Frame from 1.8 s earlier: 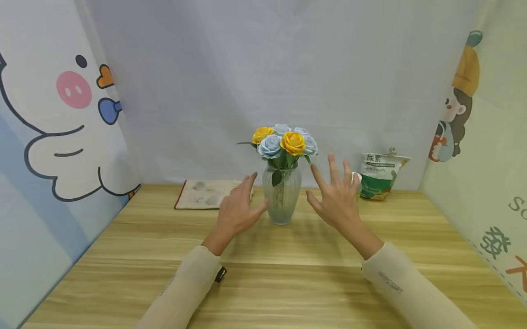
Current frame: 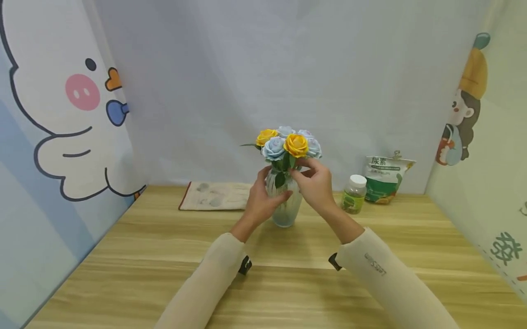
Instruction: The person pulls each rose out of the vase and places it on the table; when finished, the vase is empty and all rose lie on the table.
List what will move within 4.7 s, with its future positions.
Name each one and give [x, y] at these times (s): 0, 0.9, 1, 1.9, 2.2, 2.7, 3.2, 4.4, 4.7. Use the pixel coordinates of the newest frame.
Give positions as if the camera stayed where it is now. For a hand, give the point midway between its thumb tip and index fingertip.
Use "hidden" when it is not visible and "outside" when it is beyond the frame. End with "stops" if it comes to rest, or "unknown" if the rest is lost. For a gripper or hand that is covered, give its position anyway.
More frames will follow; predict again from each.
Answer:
yellow rose: [296, 145] [297, 147] [296, 147] [305, 143] [305, 142] [323, 126] [371, 99] [442, 122] [441, 134]
right hand: [287, 165] [285, 166] [284, 165] [290, 161] [291, 159] [302, 145] [335, 126] [392, 151] [400, 161]

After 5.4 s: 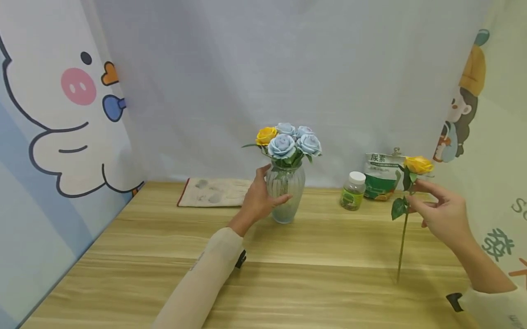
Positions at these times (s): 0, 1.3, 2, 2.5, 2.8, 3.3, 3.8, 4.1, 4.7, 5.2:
yellow rose: [418, 166] [421, 192] [414, 197] [409, 202] stops
right hand: [398, 186] [409, 206] [405, 210] [405, 214] [406, 214] [408, 205] [384, 199] [360, 203] [330, 202] [310, 189]

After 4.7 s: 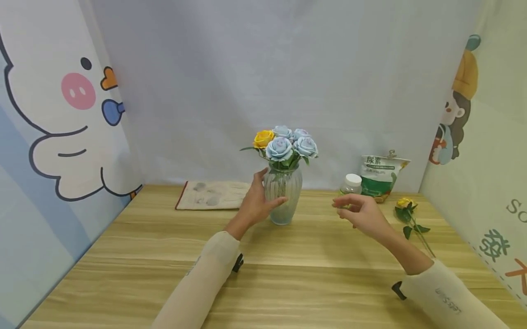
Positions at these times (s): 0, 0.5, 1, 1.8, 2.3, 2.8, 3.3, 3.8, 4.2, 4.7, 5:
light blue rose with pale leaves: [306, 147] [306, 147] [306, 147] [307, 146] [310, 140] [316, 130] [324, 122] [331, 112] [343, 100] [393, 87] [403, 106]
right hand: [327, 204] [307, 191] [292, 171] [292, 164] [294, 158] [297, 149] [302, 141] [307, 132] [313, 122] [348, 114] [359, 133]

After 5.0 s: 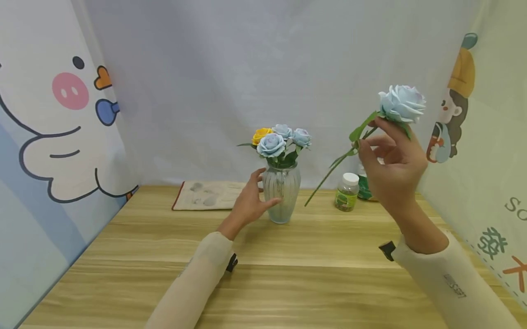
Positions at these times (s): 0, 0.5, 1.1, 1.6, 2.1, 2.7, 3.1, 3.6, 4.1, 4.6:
light blue rose with pale leaves: [402, 104] [393, 133] [393, 154] [389, 174] [394, 180] [394, 181] [397, 181] [397, 183] [386, 190] [381, 198]
right hand: [358, 132] [364, 163] [371, 182] [371, 195] [378, 197] [377, 198] [376, 197] [378, 199] [376, 205] [375, 213]

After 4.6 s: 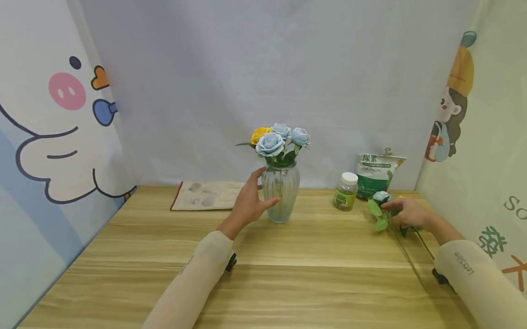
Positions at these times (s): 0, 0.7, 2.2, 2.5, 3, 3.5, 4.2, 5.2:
right hand: [375, 213] [374, 216] [324, 183] [309, 177] [288, 177] [280, 176] [280, 175] [271, 168]

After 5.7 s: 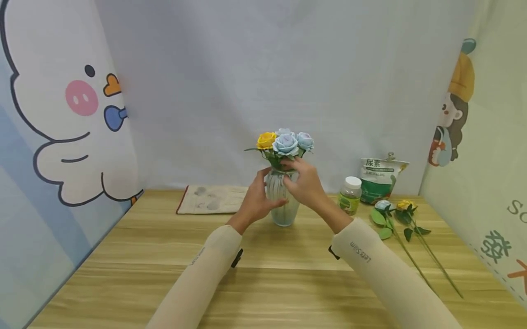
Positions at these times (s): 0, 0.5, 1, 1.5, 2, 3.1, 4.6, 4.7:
light blue rose with dark leaves: [286, 144] [293, 140] [299, 134] [314, 120] [328, 105] [389, 100] [371, 169] [371, 171]
right hand: [279, 169] [280, 162] [286, 155] [294, 142] [305, 130] [351, 132] [358, 194] [359, 196]

